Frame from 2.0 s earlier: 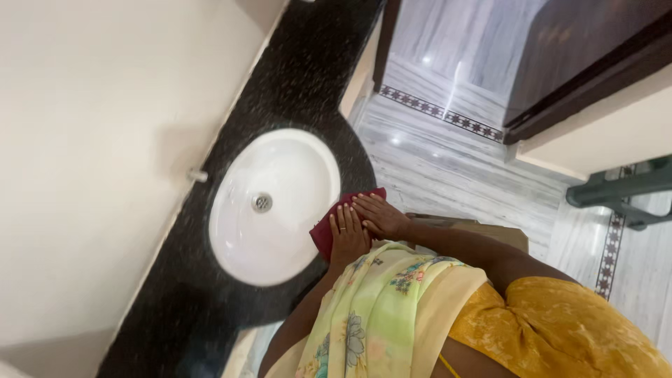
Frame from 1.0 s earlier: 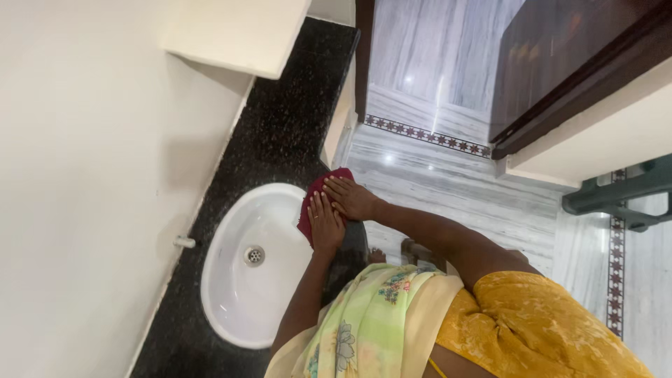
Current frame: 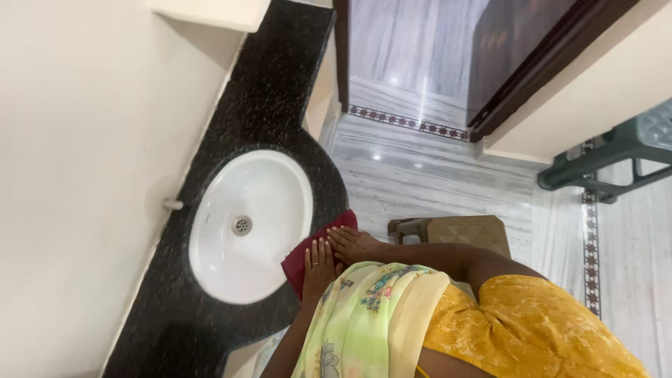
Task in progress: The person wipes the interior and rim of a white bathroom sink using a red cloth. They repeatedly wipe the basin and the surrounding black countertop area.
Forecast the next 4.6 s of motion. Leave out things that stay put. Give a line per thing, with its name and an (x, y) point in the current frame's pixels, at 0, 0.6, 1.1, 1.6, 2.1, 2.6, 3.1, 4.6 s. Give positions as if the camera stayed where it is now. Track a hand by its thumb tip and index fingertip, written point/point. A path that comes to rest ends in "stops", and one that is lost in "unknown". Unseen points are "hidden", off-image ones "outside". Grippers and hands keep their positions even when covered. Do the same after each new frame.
dark red cloth: (318, 250) (319, 191) (265, 104) (280, 121) (330, 207) (275, 289) (295, 240) (284, 282)
left hand: (340, 262)/(325, 241) (332, 200)/(315, 181) (269, 109)/(253, 93) (288, 129)/(274, 113) (339, 220)/(326, 200) (282, 293)/(262, 283) (317, 239)/(310, 227) (293, 295)/(293, 277)
right hand: (338, 257)/(329, 238) (330, 200)/(319, 181) (264, 104)/(255, 88) (285, 122)/(275, 105) (335, 210)/(326, 189) (318, 292)/(295, 283) (322, 251)/(305, 235) (316, 270)/(291, 261)

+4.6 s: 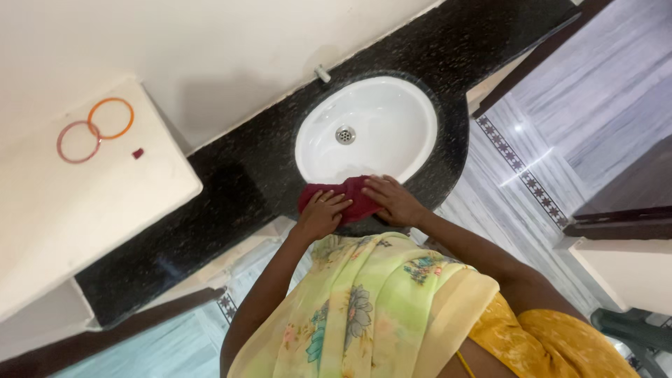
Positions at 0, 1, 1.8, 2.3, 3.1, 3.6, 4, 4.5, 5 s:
dark red cloth: (342, 200) (275, 153) (319, 95) (350, 86) (401, 176) (380, 202) (386, 198) (389, 201) (388, 208)
left hand: (341, 215)/(349, 202) (303, 190)/(281, 180) (295, 179)/(274, 171) (298, 179)/(277, 170) (293, 182)/(273, 171) (372, 229)/(352, 184) (372, 205)/(369, 185) (389, 215)/(381, 191) (388, 217)/(382, 207)
right hand: (375, 210)/(363, 187) (277, 174)/(264, 160) (331, 109)/(317, 94) (366, 93)/(360, 87) (408, 190)/(405, 188) (400, 201)/(391, 196) (403, 196)/(394, 189) (400, 198)/(396, 188) (392, 201)/(389, 192)

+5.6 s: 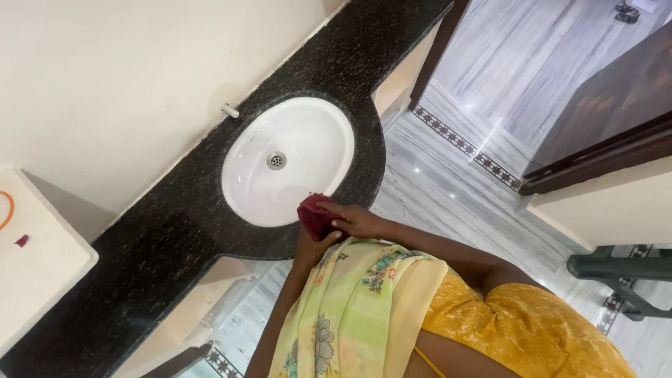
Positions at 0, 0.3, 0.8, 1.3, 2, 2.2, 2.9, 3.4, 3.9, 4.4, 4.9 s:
dark red cloth: (317, 215) (328, 219) (339, 189) (354, 185) (361, 142) (358, 112) (365, 42) (426, 42) (388, 63) (362, 149) (336, 205)
left hand: (337, 230)/(324, 208) (330, 223)/(321, 212) (311, 220)/(309, 211) (353, 236)/(357, 225) (366, 202)/(371, 193) (380, 183)/(387, 177) (392, 163)/(392, 153) (392, 163)/(391, 157) (389, 146)/(392, 125) (352, 192)/(351, 170) (385, 251)/(399, 237)
right hand: (335, 223)/(318, 201) (342, 215)/(323, 199) (367, 172)/(357, 172) (349, 189)/(361, 169) (346, 143)/(361, 120) (343, 115)/(353, 91) (364, 39)/(362, 22) (426, 13)/outside (376, 66)/(385, 46) (357, 168)/(358, 147) (341, 231)/(328, 207)

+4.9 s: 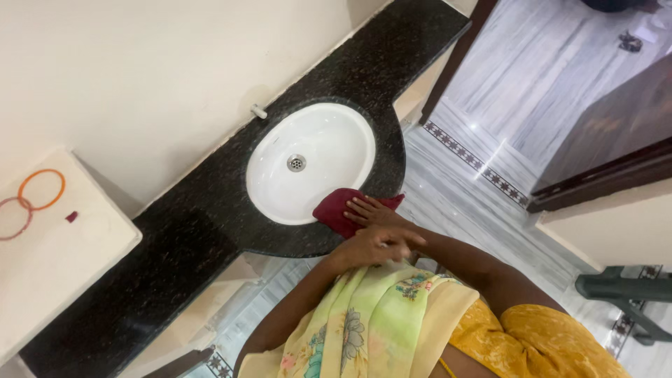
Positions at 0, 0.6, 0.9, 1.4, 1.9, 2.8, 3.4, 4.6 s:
dark red cloth: (351, 211) (307, 230) (295, 230) (274, 223) (225, 179) (125, 298) (266, 232) (371, 185)
left hand: (406, 255)/(419, 242) (411, 239)/(418, 232) (289, 225)/(274, 214) (285, 206)/(247, 205) (249, 163)/(200, 162) (128, 269)/(90, 300) (284, 218)/(252, 213) (375, 221)/(358, 189)
right hand: (355, 237)/(342, 213) (309, 251)/(290, 237) (297, 254)/(286, 236) (315, 262)/(298, 242) (307, 270)/(287, 248) (303, 254)/(290, 233) (287, 228)/(280, 209) (361, 185)/(377, 168)

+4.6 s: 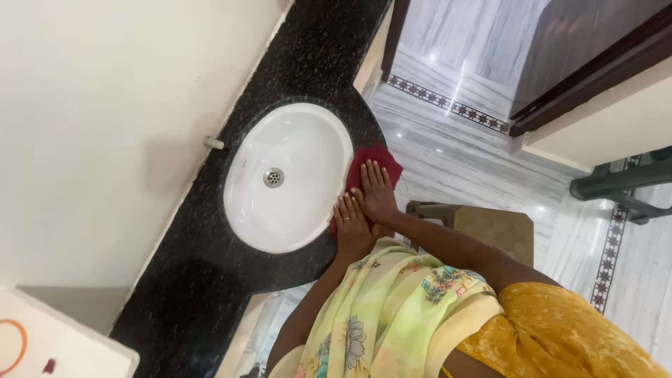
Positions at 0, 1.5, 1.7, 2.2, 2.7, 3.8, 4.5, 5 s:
dark red cloth: (364, 187) hidden hidden (351, 64) (369, 144) (334, 213) (327, 143) (286, 173)
left hand: (380, 224)/(353, 197) (351, 69)/(322, 59) (351, 69)/(322, 60) (343, 77)/(315, 71) (367, 165)/(349, 148) (357, 205)/(346, 189) (339, 145)/(338, 128) (297, 173)/(286, 158)
right hand: (354, 190)/(365, 165) outside outside (334, 61)/(336, 36) (353, 149)/(348, 124) (352, 196)/(343, 177) (367, 192)/(362, 171) (363, 183)/(359, 162)

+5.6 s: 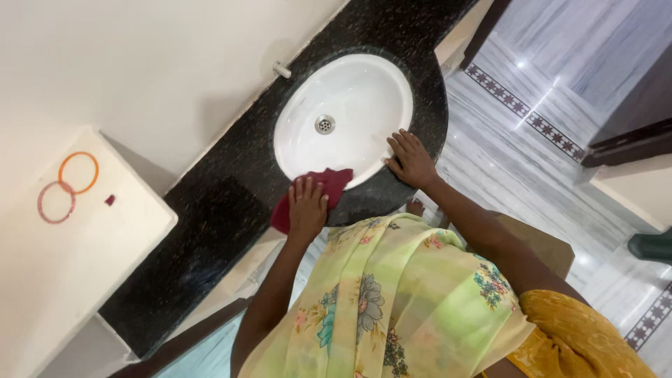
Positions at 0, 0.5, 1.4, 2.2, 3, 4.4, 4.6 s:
dark red cloth: (310, 198) (276, 179) (305, 78) (392, 110) (334, 217) (418, 125) (424, 98)
left hand: (325, 198)/(319, 184) (293, 178)/(272, 160) (313, 89)/(318, 63) (397, 126)/(405, 107) (354, 239)/(355, 217) (436, 153)/(424, 126) (449, 115)/(429, 93)
right hand: (386, 160)/(391, 138) (389, 165)/(395, 144) (392, 159)/(392, 140) (390, 161)/(398, 134) (371, 214)/(361, 200) (415, 129)/(421, 104) (418, 97)/(418, 73)

